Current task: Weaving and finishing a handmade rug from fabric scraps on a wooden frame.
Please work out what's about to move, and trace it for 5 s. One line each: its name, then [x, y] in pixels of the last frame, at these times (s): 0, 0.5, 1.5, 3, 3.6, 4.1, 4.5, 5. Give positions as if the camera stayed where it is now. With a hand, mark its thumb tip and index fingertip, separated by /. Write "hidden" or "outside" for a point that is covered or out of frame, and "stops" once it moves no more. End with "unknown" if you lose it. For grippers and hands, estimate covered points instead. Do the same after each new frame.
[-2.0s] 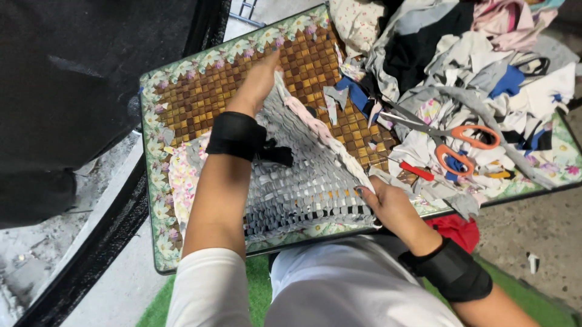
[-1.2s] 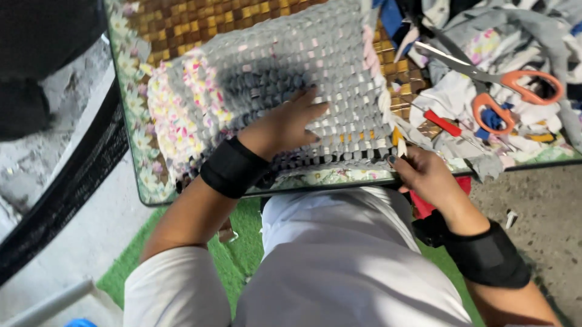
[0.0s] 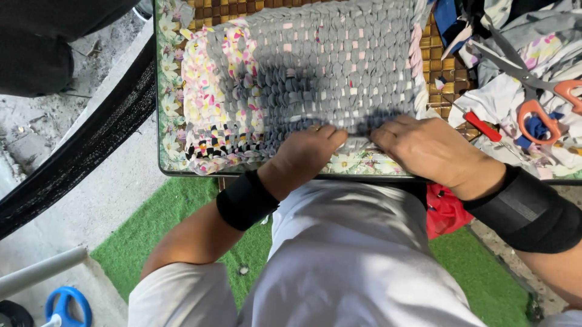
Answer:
gray and floral woven rag rug: [307, 84] [312, 94] [310, 91] [298, 101] [287, 95] [293, 91] [291, 96] [303, 96]
left hand: [330, 145]/[340, 134] [303, 153]/[321, 146] [297, 121]/[301, 118] [246, 163]/[236, 147] [216, 167]/[217, 164] [206, 169]/[224, 174] [206, 168]/[212, 173] [209, 147]/[201, 146]
right hand: [391, 145]/[379, 133] [383, 185]/[377, 166] [379, 187]/[376, 161] [389, 197]/[373, 162] [287, 164]/[262, 159] [301, 178]/[262, 162] [304, 182]/[263, 166] [306, 187]/[264, 168]

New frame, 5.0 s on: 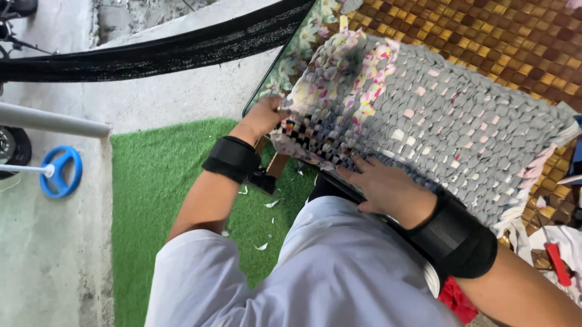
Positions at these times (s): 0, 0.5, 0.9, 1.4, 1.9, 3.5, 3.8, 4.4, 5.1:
gray and floral woven rag rug: [414, 132] [422, 150] [426, 140] [427, 143] [430, 146] [498, 23] [448, 119] [440, 118] [453, 111]
left hand: [290, 114]/[281, 107] [353, 65]/[350, 49] [355, 58]/[354, 43] [349, 46]/[344, 37] [390, 65]/[401, 47] [334, 8]/outside [332, 133]/[343, 125] [320, 143]/[323, 137] [386, 158]/[387, 146]
right hand: [365, 210]/[338, 168] [378, 139]/[366, 95] [376, 143]/[362, 97] [373, 141]/[362, 96] [373, 143]/[362, 96] outside [487, 214]/[484, 184] [492, 229]/[492, 211] [420, 176]/[425, 165]

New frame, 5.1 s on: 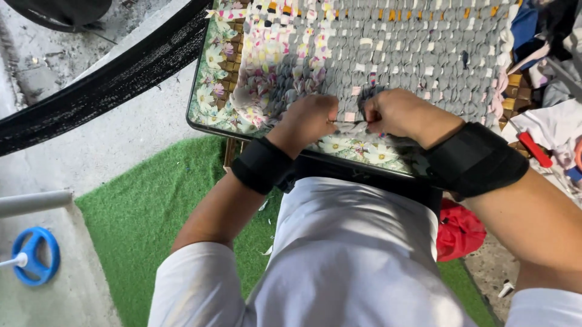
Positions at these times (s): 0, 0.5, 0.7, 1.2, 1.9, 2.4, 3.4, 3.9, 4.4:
gray and floral woven rag rug: [373, 62] [368, 63] [367, 64] [363, 65] [360, 65] [360, 68] [360, 69] [355, 72] [359, 75]
left hand: [333, 127]/[329, 115] [336, 133]/[332, 136] [337, 128]/[335, 130] [335, 139]/[335, 133] [388, 125]/[392, 122] [400, 145]/[403, 140] [420, 149]/[418, 145] [420, 150]/[421, 147] [400, 34]/[397, 30]
right hand: [372, 132]/[373, 121] [366, 148]/[370, 134] [366, 142]/[368, 134] [382, 152]/[375, 130] [435, 139]/[427, 129] [442, 160]/[437, 137] [467, 151]/[458, 145] [467, 138]/[471, 126] [391, 108]/[429, 39]

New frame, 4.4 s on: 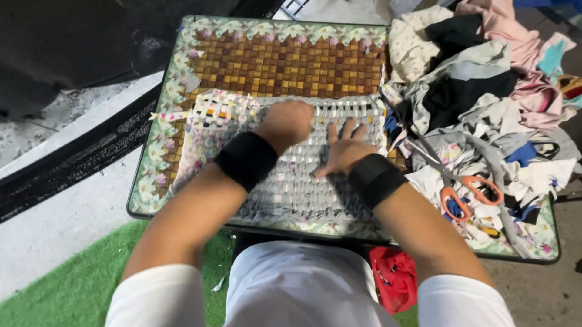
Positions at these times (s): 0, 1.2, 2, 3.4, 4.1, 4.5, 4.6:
gray and floral woven rag rug: [284, 156] [293, 170] [293, 170] [298, 179] stops
left hand: [307, 124]/[305, 121] [336, 109]/[334, 96] [269, 126]/[261, 115] [206, 124]/[194, 120] [196, 201]/[188, 209] [179, 236]/[179, 231] [180, 237]/[180, 230]
right hand: [315, 179]/[332, 123] [322, 186]/[332, 130] [321, 188]/[331, 132] [333, 166]/[339, 113] [343, 162]/[351, 110] [346, 161]/[346, 106] [346, 161]/[346, 107]

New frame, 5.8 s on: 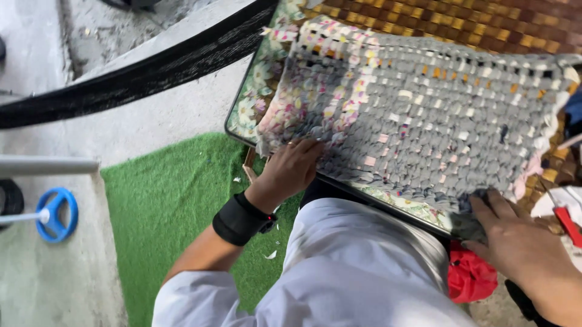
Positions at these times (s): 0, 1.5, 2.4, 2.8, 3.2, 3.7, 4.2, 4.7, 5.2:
gray and floral woven rag rug: [411, 116] [422, 106] [390, 113] [400, 106] [405, 106] [432, 30] [411, 49] [381, 40] [369, 42]
left hand: [314, 165]/[323, 146] [282, 152]/[287, 122] [284, 154]/[285, 132] [288, 150]/[288, 127] [291, 153]/[286, 126] [214, 63]/[203, 44] unknown
right hand: [468, 247]/[479, 200] [498, 225]/[500, 201] outside [500, 216]/[502, 196] [532, 195]/[541, 173] outside outside [470, 94]/[476, 29] [464, 84]/[463, 30]

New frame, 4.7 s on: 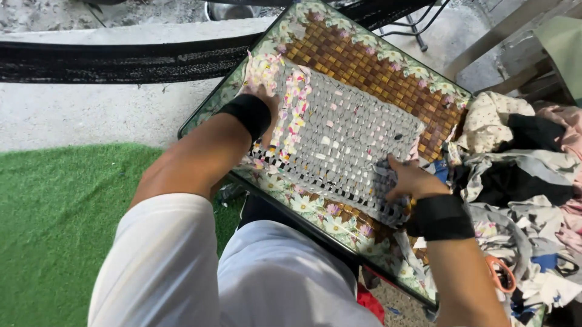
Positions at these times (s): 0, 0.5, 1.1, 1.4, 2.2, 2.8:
gray and floral woven rag rug: [329, 136] [318, 132] [308, 128] [313, 130] [307, 134] [308, 127]
left hand: [266, 144]/[280, 92] [259, 129]/[265, 91] [261, 118]/[262, 88] [257, 116]/[262, 100] [257, 127]/[262, 94] [249, 103]/[235, 91]
right hand: [387, 197]/[393, 149] [383, 188]/[385, 147] [432, 158]/[430, 157] [386, 133]/[383, 125] [348, 167]/[355, 150] [348, 173]/[352, 137]

